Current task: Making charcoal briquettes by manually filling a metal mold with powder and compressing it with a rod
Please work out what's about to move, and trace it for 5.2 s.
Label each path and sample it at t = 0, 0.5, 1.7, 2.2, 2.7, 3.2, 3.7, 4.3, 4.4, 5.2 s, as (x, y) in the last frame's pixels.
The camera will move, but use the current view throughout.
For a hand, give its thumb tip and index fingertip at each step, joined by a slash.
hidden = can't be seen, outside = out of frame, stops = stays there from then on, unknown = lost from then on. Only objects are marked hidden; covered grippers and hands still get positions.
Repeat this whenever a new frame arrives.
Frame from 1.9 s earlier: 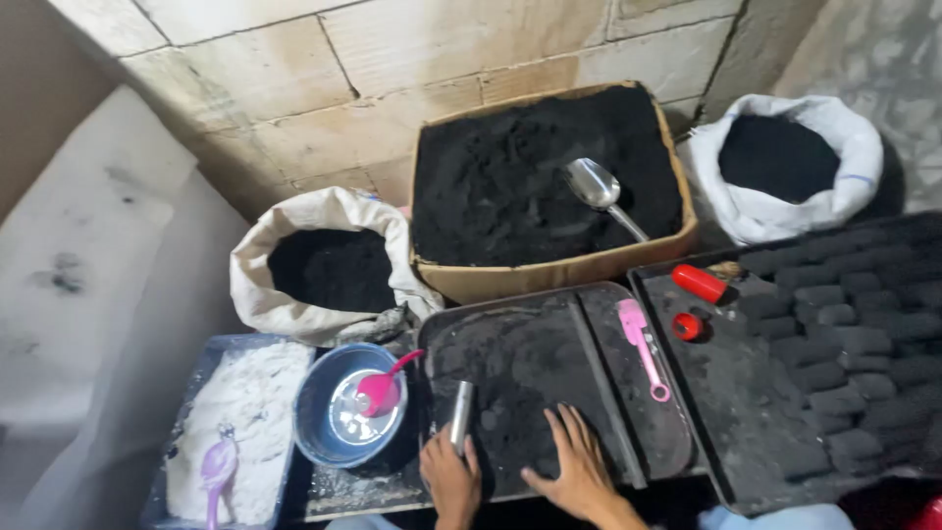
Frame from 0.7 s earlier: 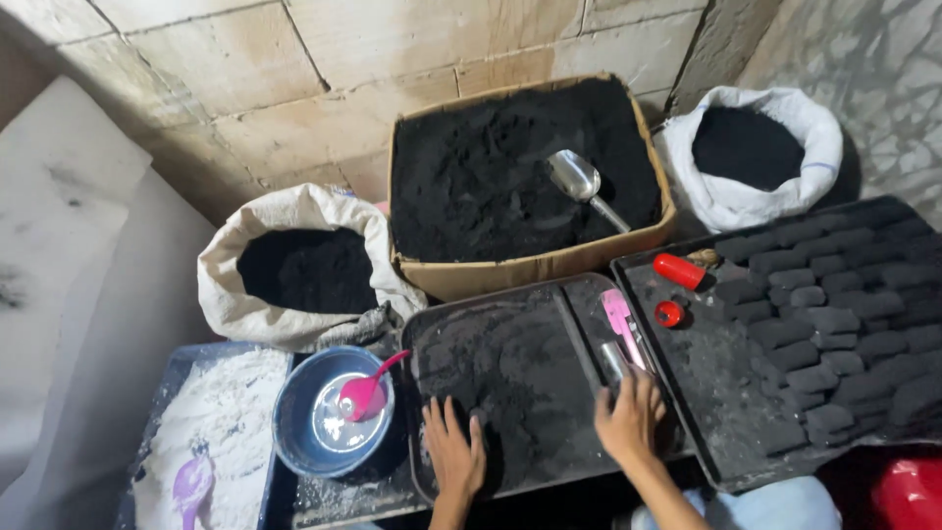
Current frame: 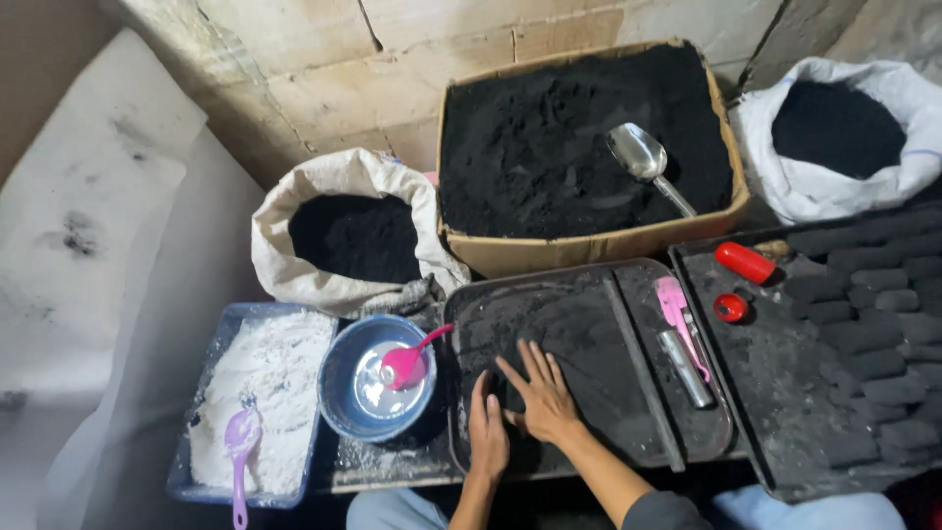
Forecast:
left hand: (490, 398)/(484, 374) (492, 400)/(488, 377) (506, 406)/(490, 381) (505, 408)/(492, 382) (483, 397)/(478, 381) (494, 388)/(486, 364) (546, 388)/(537, 360) (494, 387)/(492, 364) (500, 388)/(499, 364) (539, 396)/(540, 369)
right hand: (501, 408)/(498, 358) (515, 402)/(519, 410) (470, 329)/(484, 290) (460, 344)/(444, 315) (504, 404)/(492, 378) (516, 412)/(492, 360) (561, 409)/(564, 366) (528, 398)/(524, 399) (517, 401)/(522, 393) (536, 371)/(527, 348)

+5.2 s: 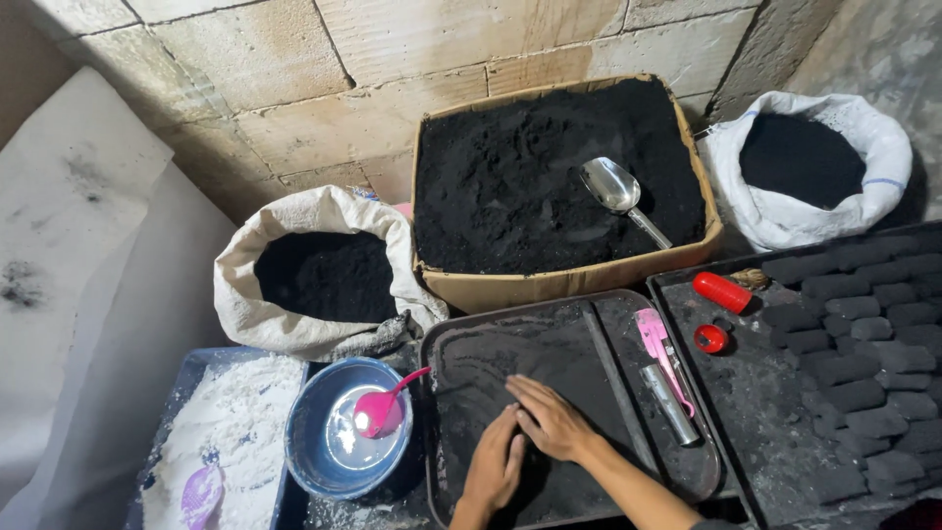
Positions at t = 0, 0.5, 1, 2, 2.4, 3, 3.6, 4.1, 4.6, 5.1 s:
left hand: (520, 439)/(520, 409) (500, 431)/(490, 405) stops
right hand: (516, 412)/(507, 386) (548, 400)/(560, 371) (554, 396)/(560, 363) (563, 406)/(569, 375) (554, 393)/(564, 356) (560, 388)/(570, 354) (556, 381)/(541, 357) (541, 417)/(544, 383) (533, 388)/(535, 355) (511, 377)/(519, 343)

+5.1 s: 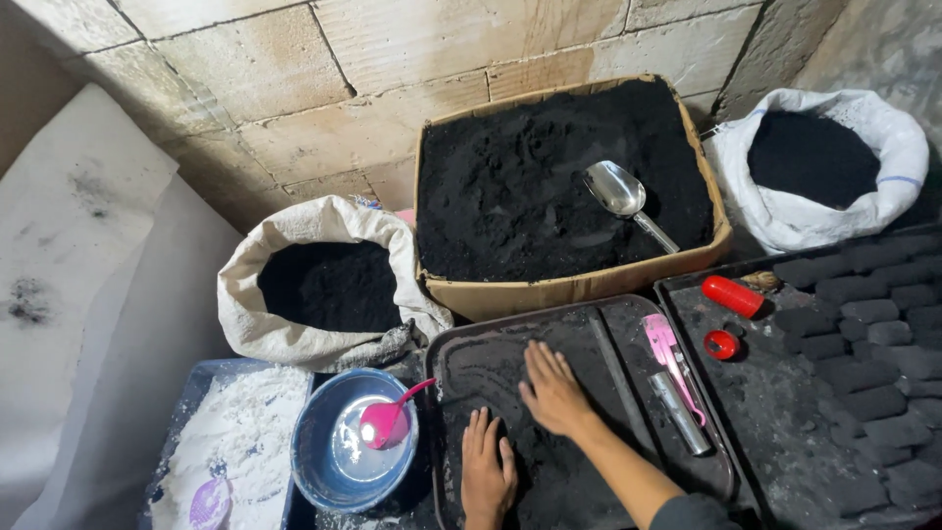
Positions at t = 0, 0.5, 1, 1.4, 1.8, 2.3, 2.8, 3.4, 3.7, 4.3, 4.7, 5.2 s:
right hand: (519, 384)/(526, 350) (511, 460)/(501, 423) (520, 450)/(537, 452) (540, 462)/(560, 397) (518, 467)/(501, 433) (512, 430)/(521, 384) (503, 442)/(502, 406) (499, 428)/(496, 386) (504, 437)/(501, 403) (526, 386)/(531, 380) (507, 406)/(509, 373) (509, 418)/(522, 382)

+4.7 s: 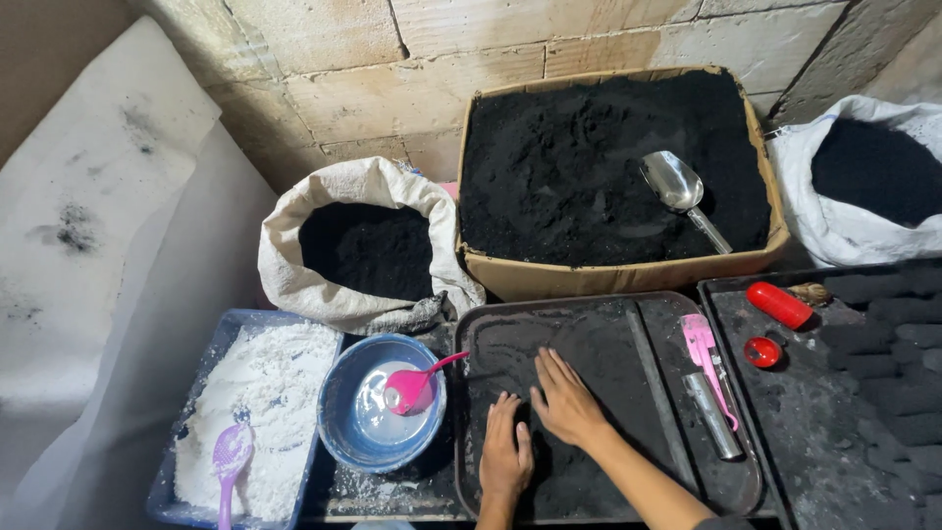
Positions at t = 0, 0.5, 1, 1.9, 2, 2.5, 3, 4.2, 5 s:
left hand: (520, 425)/(520, 401) (521, 424)/(520, 400) (520, 426)/(520, 402) (521, 426)/(522, 401) (521, 424)/(522, 401) (518, 427)/(521, 403) (521, 426)/(522, 401) (498, 428)/(495, 410) (548, 421)/(527, 391)
right hand: (533, 390)/(537, 358) (533, 402)/(549, 368) (535, 384)/(548, 348) (543, 377)/(544, 348) (544, 389)/(544, 358) (538, 455)/(542, 398) (561, 362)/(577, 331) (490, 405)/(472, 389) (562, 443)/(573, 400)

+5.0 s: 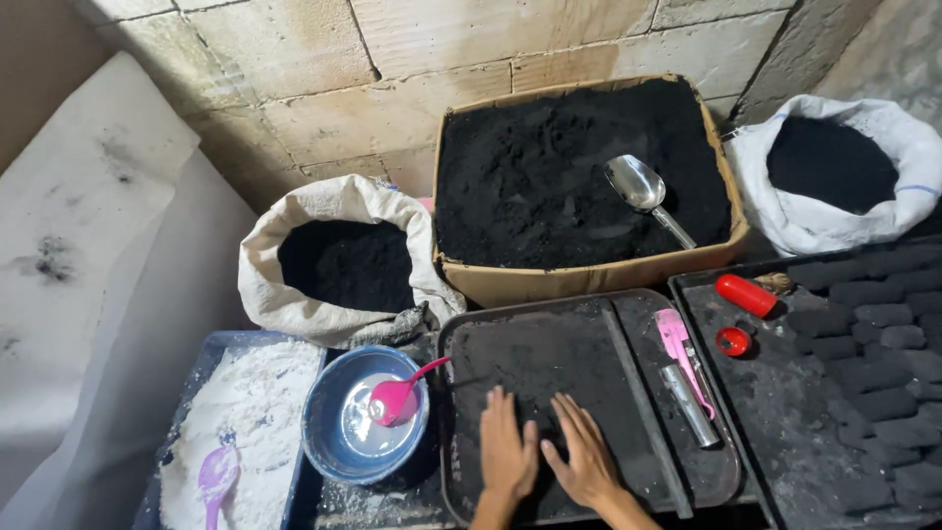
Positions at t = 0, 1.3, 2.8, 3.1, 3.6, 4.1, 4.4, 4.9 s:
left hand: (530, 422)/(509, 394) (521, 457)/(480, 427) (493, 390)/(456, 361) (506, 390)/(469, 367) (500, 384)/(481, 358) (505, 440)/(467, 412) (516, 469)/(465, 442) (503, 436)/(458, 406)
right hand: (544, 443)/(554, 400) (555, 438)/(550, 407) (556, 435)/(550, 409) (556, 435)/(550, 408) (506, 486)/(508, 415) (519, 454)/(523, 407) stops

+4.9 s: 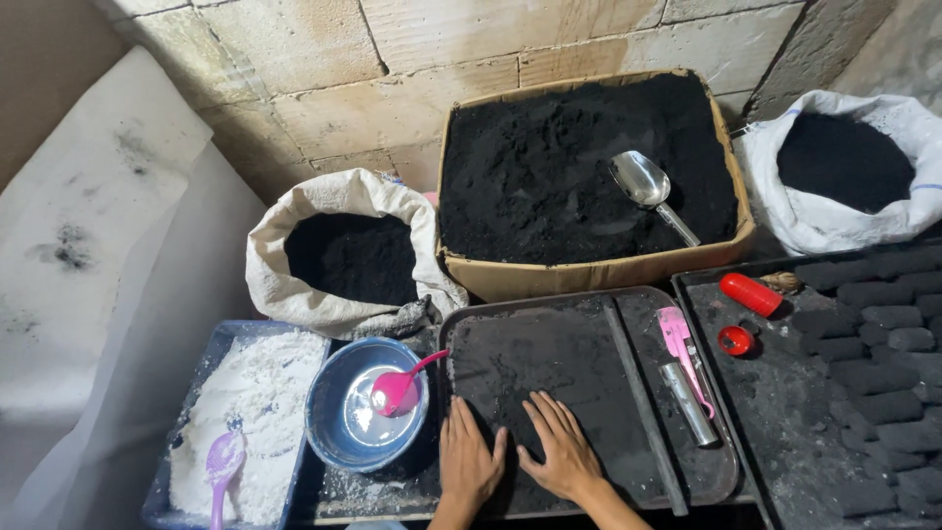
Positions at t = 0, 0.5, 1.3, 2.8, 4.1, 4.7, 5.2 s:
left hand: (503, 430)/(459, 399) (464, 390)/(459, 364) (496, 403)/(492, 413) (493, 397)/(488, 409) (501, 416)/(492, 385) (505, 451)/(499, 411) (522, 517)/(503, 408)
right hand: (520, 448)/(525, 401) (520, 445)/(524, 400) (526, 441)/(527, 403) (513, 454)/(518, 404) (510, 439)/(499, 414) (556, 519)/(558, 410) (547, 506)/(545, 407)

